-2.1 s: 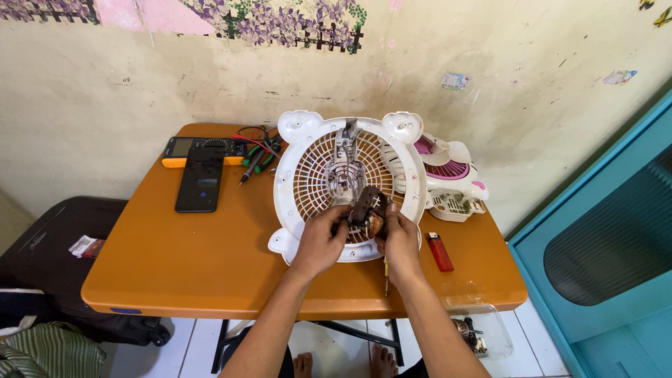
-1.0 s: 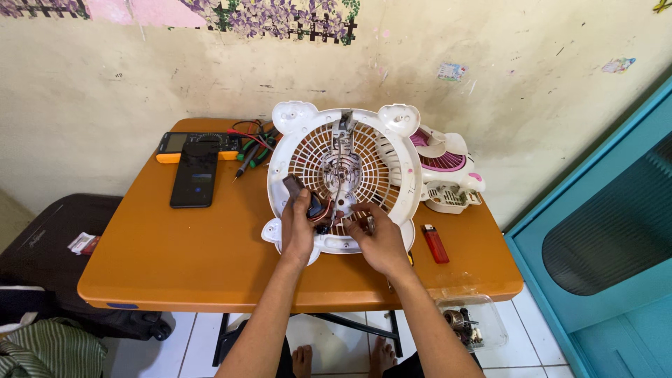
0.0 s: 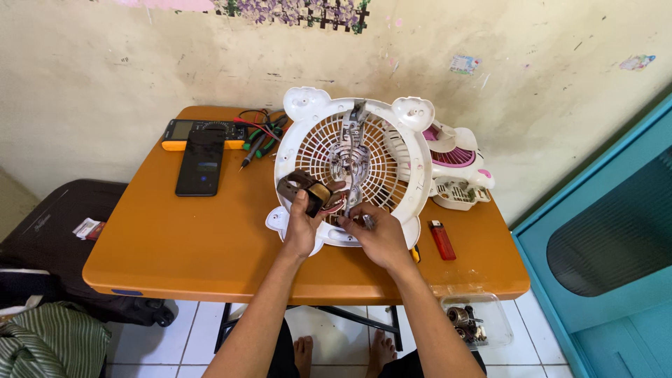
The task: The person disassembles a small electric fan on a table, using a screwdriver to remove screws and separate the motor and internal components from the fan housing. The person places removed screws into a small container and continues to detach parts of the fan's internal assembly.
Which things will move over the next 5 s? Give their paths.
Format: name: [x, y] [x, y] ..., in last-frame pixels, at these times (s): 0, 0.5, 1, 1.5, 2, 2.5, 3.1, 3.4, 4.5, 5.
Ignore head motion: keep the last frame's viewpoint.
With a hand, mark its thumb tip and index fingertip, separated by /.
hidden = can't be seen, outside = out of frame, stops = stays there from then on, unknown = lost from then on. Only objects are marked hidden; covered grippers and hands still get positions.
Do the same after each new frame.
white plastic fan housing with grille: [352, 170] [352, 170] [352, 170] [352, 170] [352, 170] [348, 174] [340, 177] [337, 179] [345, 171] [343, 174]
brown fan motor stator with coil: [306, 191] [294, 194] [307, 211] [306, 213] [298, 209] [292, 192] [325, 147] [316, 148] [306, 151] [307, 149]
small screwdriver with clear handle: [369, 222] [382, 250] [387, 251] [387, 253] [426, 230] hidden hidden hidden hidden hidden
left hand: [300, 189]/[332, 183] [323, 191]/[284, 174] [335, 210]/[299, 192] [331, 211]/[314, 199] [322, 206]/[305, 195] [311, 190]/[299, 184] [334, 135]/[330, 141] [317, 129]/[328, 138] [307, 133]/[323, 144] [314, 132]/[322, 141]
right hand: [341, 224]/[351, 224] [357, 211]/[364, 214] [368, 205]/[365, 210] [368, 208]/[366, 207] [426, 177]/[423, 170] [390, 130]/[381, 127] [377, 122]/[367, 116] [376, 133]/[366, 128] [373, 135]/[362, 131] [373, 128]/[361, 125]

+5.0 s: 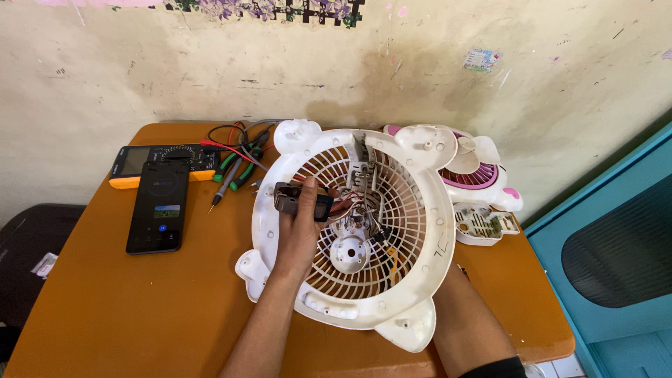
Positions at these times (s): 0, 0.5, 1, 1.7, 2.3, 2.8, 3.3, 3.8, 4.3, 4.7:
white plastic fan housing with grille: [353, 227] [342, 225] [340, 226] [336, 223] [338, 220] [342, 225] [342, 226] [344, 217] stops
brown fan motor stator with coil: [302, 201] [298, 199] [303, 196] [301, 197] [305, 201] [296, 187] [305, 188] [311, 201] [296, 203] [295, 203]
small screwdriver with clear handle: hidden hidden hidden hidden hidden hidden hidden hidden [455, 184] [375, 206]
left hand: [311, 181]/[322, 185] [329, 185]/[315, 186] [341, 211]/[296, 179] [334, 196]/[285, 172] [331, 202]/[294, 181] [313, 189]/[287, 193] [303, 192]/[307, 190] [320, 210]/[296, 204] [340, 209]/[326, 186] [356, 226]/[339, 187]
right hand: [390, 163]/[374, 158] [387, 168]/[370, 163] [389, 184]/[371, 180] [381, 161]/[363, 157] [382, 160]/[364, 156] [387, 158]/[367, 154] [387, 156]/[367, 153] [386, 155]/[366, 153] [467, 115]/[444, 113] [357, 218]/[360, 197]

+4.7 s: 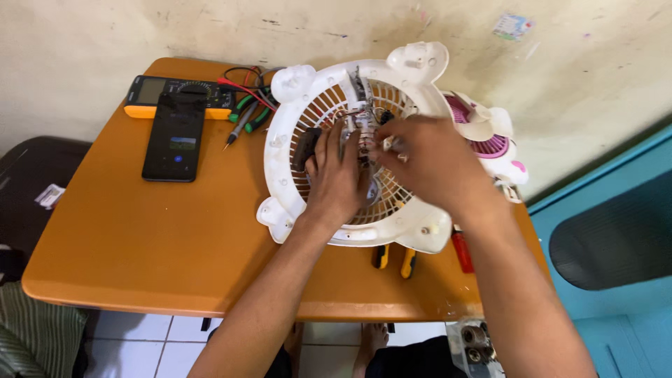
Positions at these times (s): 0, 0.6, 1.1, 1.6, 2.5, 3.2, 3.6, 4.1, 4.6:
white plastic fan housing with grille: [355, 152] [358, 163] [354, 178] [351, 182] [327, 183] [347, 150] [364, 154] [380, 145] [380, 145]
small screwdriver with clear handle: [391, 144] [401, 168] [409, 186] [436, 176] [421, 226] [392, 218] [396, 230] [434, 262] [422, 255]
left hand: [365, 172]/[353, 131] [341, 180]/[351, 148] [359, 197]/[358, 185] [399, 270]/[406, 256] [402, 274]/[370, 234] [275, 210]/[300, 175] [363, 240]/[357, 227] [343, 239]/[344, 224] [338, 242]/[341, 224]
right hand: [372, 153]/[376, 135] [391, 196]/[398, 190] [398, 192]/[398, 181] [424, 184]/[427, 174] [404, 248]/[386, 236] [379, 224]/[373, 206] [386, 222]/[390, 215] [359, 258]/[359, 245] [351, 260]/[352, 241]

